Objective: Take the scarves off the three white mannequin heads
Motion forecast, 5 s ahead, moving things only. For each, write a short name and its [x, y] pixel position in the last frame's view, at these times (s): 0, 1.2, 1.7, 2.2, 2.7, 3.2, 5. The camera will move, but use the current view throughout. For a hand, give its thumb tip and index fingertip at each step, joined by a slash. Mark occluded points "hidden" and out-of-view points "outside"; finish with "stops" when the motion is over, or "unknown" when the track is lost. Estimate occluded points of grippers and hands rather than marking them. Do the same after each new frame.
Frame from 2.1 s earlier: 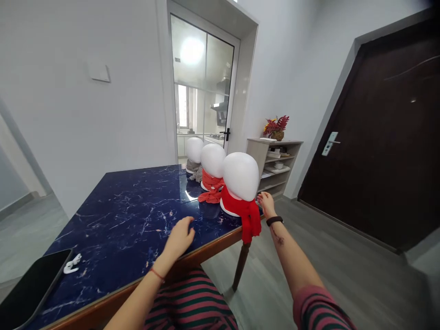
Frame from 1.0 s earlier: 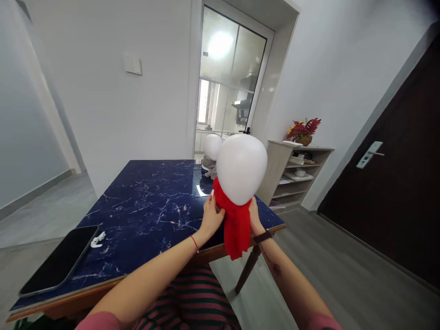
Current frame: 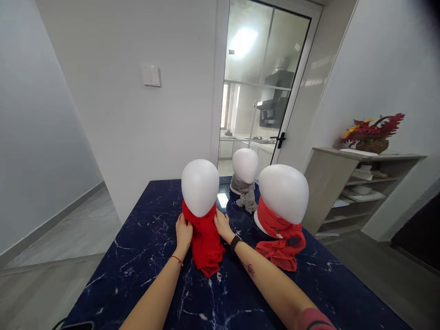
bright red scarf: [204, 236] [204, 230] [197, 221] [198, 222] [198, 235] [200, 227] [190, 217]
left hand: [189, 219]/[190, 209] [192, 226]/[194, 229] [171, 225]/[176, 228] [167, 226]/[166, 223] [169, 218]/[172, 211] [191, 225]/[192, 213] unknown
right hand: [214, 214]/[210, 209] [219, 218]/[216, 217] [224, 214]/[224, 213] [229, 210]/[228, 208] [226, 209]/[224, 207] [213, 224]/[212, 210] [208, 163]/[199, 159]

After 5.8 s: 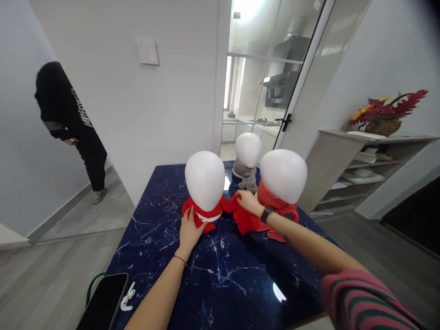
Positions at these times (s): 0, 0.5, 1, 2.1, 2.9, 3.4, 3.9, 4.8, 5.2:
white mannequin head: [205, 182] [205, 183] [205, 182] hidden [164, 179] [160, 176] [156, 158] stops
bright red scarf: [232, 209] [189, 186] [232, 215] [236, 225] [207, 218] [206, 194] [190, 177] stops
right hand: [237, 198]/[234, 198] [195, 143]/[188, 141] [230, 172]/[222, 170] [234, 212]/[230, 207] [201, 240]/[202, 210] [210, 191]/[205, 183] [205, 192]/[202, 179] [227, 227]/[221, 225] [285, 206]/[285, 201]

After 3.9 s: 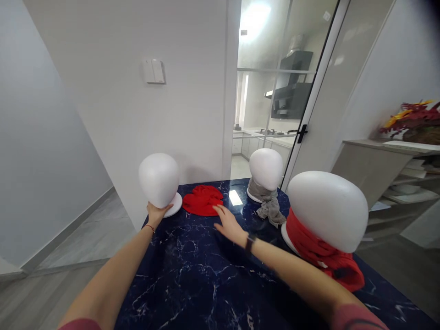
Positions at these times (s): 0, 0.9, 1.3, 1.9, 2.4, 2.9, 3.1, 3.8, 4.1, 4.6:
white mannequin head: [325, 214] [325, 214] [325, 214] [321, 207] [280, 209] [230, 219] [232, 220] [236, 230] stops
coral sheer scarf: [320, 255] [320, 255] [320, 255] [321, 261] [282, 280] [242, 284] [243, 285] [239, 276] [237, 270] [235, 272]
left hand: [171, 204]/[157, 195] [175, 212]/[160, 206] [258, 268]/[251, 243] [311, 257]/[295, 230] [262, 257]/[253, 237] [222, 261]/[216, 244] [226, 264]/[212, 245] [210, 270]/[209, 248] [203, 268]/[203, 248] [212, 262]/[201, 253]
right hand: [218, 226]/[213, 208] [255, 293]/[246, 287] [349, 265]/[344, 254] [346, 239]/[328, 231] [294, 249]/[287, 230] [244, 258]/[246, 234] [247, 258]/[252, 238] [258, 254]/[263, 243] [265, 248]/[270, 240] [254, 259]/[255, 253]

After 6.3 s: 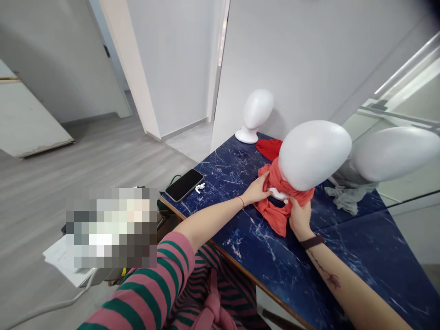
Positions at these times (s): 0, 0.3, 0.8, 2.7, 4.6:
coral sheer scarf: [279, 194] [282, 196] [284, 202] [287, 216] [297, 221]
right hand: [290, 196]/[300, 187] [292, 198]/[299, 195] [315, 200]/[316, 203] [317, 249]/[322, 242] [300, 234]/[301, 214]

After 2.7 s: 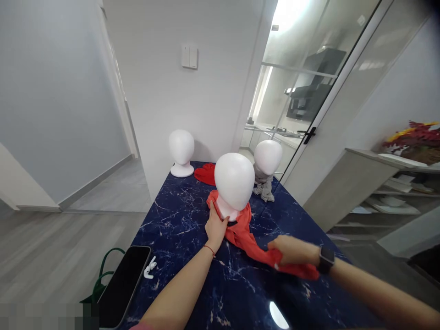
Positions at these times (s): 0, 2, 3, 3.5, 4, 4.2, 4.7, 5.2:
white mannequin head: [234, 183] hidden hidden [173, 166] stops
coral sheer scarf: [246, 237] [253, 235] [213, 196] [208, 196] [208, 193] [209, 192] [204, 194] [204, 194]
right hand: [276, 258]/[275, 249] [260, 249]/[253, 230] [221, 212]/[219, 192] [199, 207]/[202, 192] [196, 205]/[205, 187] [218, 191]/[222, 182] [265, 183]/[271, 180] [265, 179]/[265, 180]

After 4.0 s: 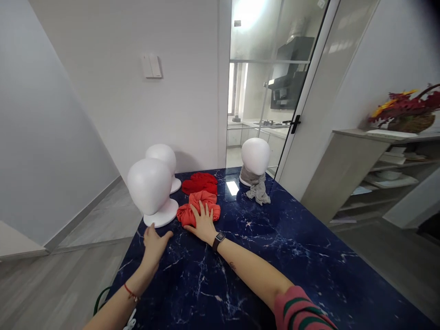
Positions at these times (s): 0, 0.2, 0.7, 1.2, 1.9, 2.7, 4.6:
white mannequin head: [255, 158] [255, 158] [255, 158] [254, 159] [249, 172] [209, 225] [200, 242]
coral sheer scarf: [198, 209] [196, 209] [189, 213] stops
gray scarf: [255, 184] [255, 184] [253, 182] [254, 183] [252, 202] [223, 274] [209, 266]
left hand: [169, 230]/[157, 221] [205, 234]/[198, 216] [236, 226]/[238, 211] [236, 226]/[236, 212] [235, 221]/[226, 205] [208, 251]/[198, 219] unknown
right hand: [184, 228]/[191, 205] [203, 209]/[207, 196] [257, 186]/[264, 181] [257, 181]/[258, 181] [260, 199]/[260, 196] [222, 281]/[220, 267] [249, 222]/[252, 217]

